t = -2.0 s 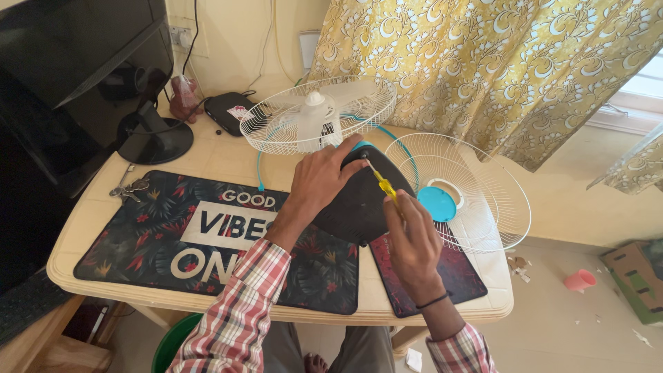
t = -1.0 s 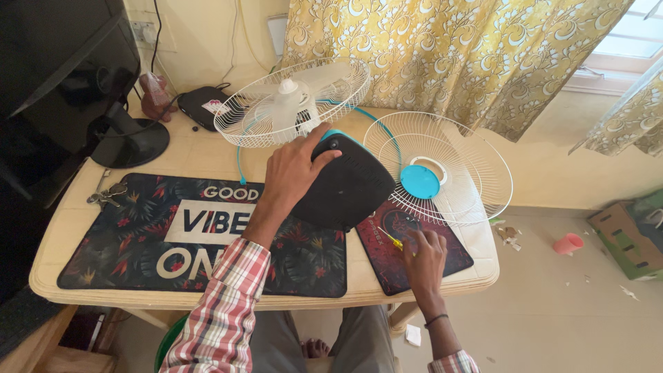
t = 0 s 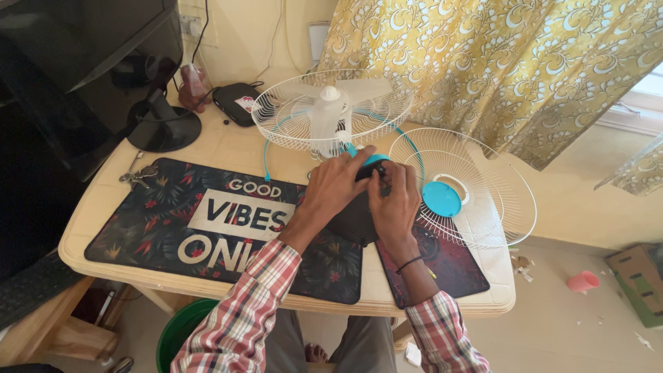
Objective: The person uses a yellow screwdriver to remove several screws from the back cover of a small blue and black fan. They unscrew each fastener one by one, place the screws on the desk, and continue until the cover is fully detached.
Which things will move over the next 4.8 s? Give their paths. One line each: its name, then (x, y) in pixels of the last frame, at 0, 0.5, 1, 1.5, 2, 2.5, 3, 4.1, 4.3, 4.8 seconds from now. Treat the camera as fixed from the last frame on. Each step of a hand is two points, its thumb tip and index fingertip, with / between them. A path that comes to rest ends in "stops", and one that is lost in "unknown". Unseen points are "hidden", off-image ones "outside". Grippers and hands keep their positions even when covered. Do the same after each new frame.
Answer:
small black rubber foot: (380, 171) (381, 176) (394, 197) (405, 214) (393, 225) (396, 228) (401, 231) (384, 227) (387, 228) (387, 231)
small metal screw: (380, 171) hidden hidden hidden hidden hidden hidden (380, 230) (383, 230) (383, 234)
left hand: (371, 180)/(370, 145) (371, 185)/(369, 149) (375, 192)/(369, 154) (371, 195)/(353, 160) (353, 200)/(340, 167) (351, 211)/(340, 178) (370, 247)/(370, 236) (377, 235)/(377, 225) (381, 235)/(380, 227) (381, 238)/(380, 230)
right hand: (375, 172)/(384, 165) (377, 179)/(387, 167) (378, 185)/(386, 181) (403, 218)/(410, 215) (389, 230)/(395, 224) (389, 231)/(396, 226) (393, 233)/(400, 230) (384, 235)/(386, 227) (386, 236)/(386, 231) (387, 243)/(387, 233)

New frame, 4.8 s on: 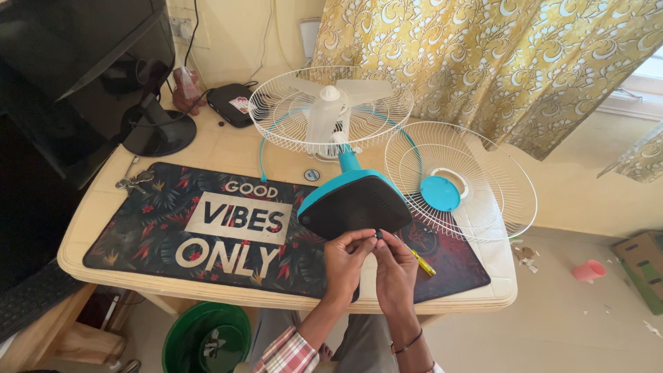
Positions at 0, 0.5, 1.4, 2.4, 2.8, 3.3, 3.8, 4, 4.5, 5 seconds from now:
yellow screwdriver: (423, 263) (423, 263) (423, 263) (423, 263) (423, 263) (423, 263) (423, 263) (423, 263) (423, 263) (412, 253)
small black rubber foot: (379, 234) (378, 238) (334, 244) (305, 256) (296, 251) (294, 251) (252, 227) (235, 217) (244, 216) (244, 216)
small metal screw: (377, 235) (377, 239) (313, 251) (245, 214) hidden hidden hidden hidden hidden hidden
left hand: (375, 240)/(374, 232) (375, 243)/(374, 236) (309, 250)/(308, 247) (244, 211)/(248, 207) (290, 258)/(291, 241) (295, 257)/(291, 244) (240, 212)/(240, 204) (238, 215)/(238, 203) (276, 232)/(272, 220) (333, 223)/(310, 192)
right hand: (382, 244)/(381, 234) (384, 246)/(383, 240) (340, 248)/(338, 244) (307, 258)/(306, 256) (306, 250)/(303, 250) (307, 253)/(301, 250) (312, 252)/(306, 250) (313, 252)/(308, 249) (334, 258)/(330, 252) (419, 257)/(421, 252)

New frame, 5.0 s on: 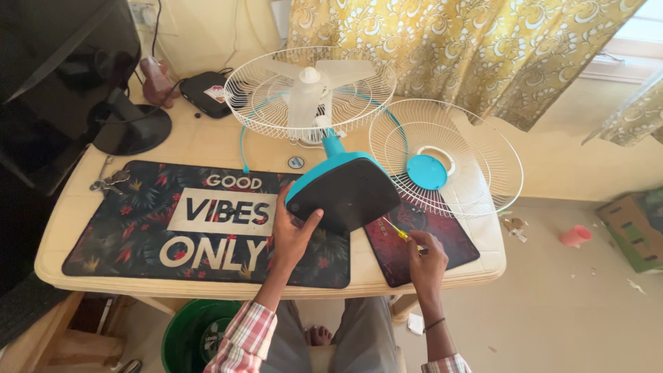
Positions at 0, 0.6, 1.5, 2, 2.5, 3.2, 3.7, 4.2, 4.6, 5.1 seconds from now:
blue and black table fan: (334, 146) (335, 143) (325, 138) (336, 144) (335, 150) (333, 149) (335, 148) (341, 140) stops
yellow screwdriver: (404, 236) (418, 231) (383, 218) (371, 221) (368, 214) (344, 214) (349, 211) (356, 199) (361, 190) (359, 189)
small metal screw: (292, 212) (292, 212) (292, 212) (292, 212) (292, 212) (317, 184) (326, 180) (327, 163) (333, 157) (335, 158)
left hand: (322, 212)/(295, 182) (325, 202)/(298, 171) (316, 182)/(286, 148) (344, 181)/(332, 152) (349, 189)/(339, 162) (334, 186)/(321, 159) (341, 183)/(329, 156) (345, 167)/(330, 139) (350, 159)/(337, 132) (354, 160)/(340, 133)
right hand: (412, 239)/(413, 234) (421, 238)/(426, 233) (398, 232)/(403, 220) (386, 232)/(391, 220) (384, 227)/(389, 217) (356, 227)/(363, 219) (360, 225)/(368, 219) (367, 214)/(378, 207) (371, 206)/(381, 196) (369, 204)/(378, 195)

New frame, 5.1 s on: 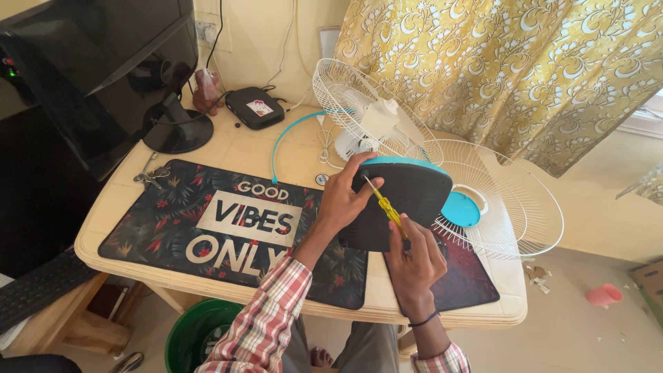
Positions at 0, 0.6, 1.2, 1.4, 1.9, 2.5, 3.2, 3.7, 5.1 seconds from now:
right hand: (393, 224)/(404, 216) (388, 223)/(394, 215) (386, 222)/(388, 211) (390, 218)/(389, 211) (383, 226)/(392, 212) (396, 222)/(403, 209) (400, 225)/(406, 211) (395, 229)/(400, 214) (388, 235)/(394, 218)

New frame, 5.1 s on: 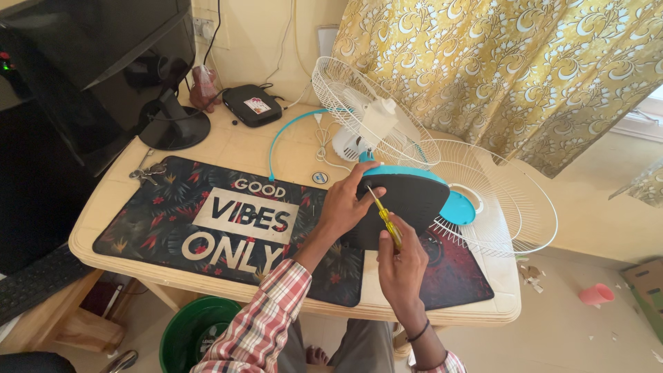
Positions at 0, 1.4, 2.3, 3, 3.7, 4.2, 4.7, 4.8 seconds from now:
right hand: (386, 233)/(392, 217) (387, 235)/(384, 221) (389, 226)/(396, 214) (394, 235)/(403, 225) (385, 231)/(388, 219) (386, 243)/(378, 224) (378, 241)/(382, 222) (384, 236)/(384, 217)

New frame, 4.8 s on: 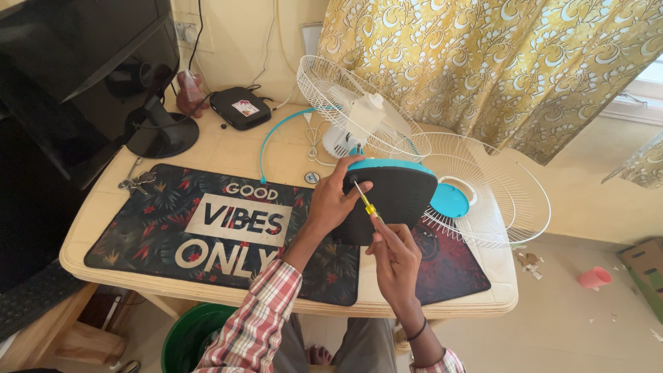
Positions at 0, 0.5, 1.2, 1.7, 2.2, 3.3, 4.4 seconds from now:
right hand: (375, 234)/(374, 215) (378, 232)/(385, 219) (378, 235)/(380, 220) (379, 233)/(379, 218) (383, 232)/(388, 219) (391, 222)/(391, 212) (377, 237)/(371, 222)

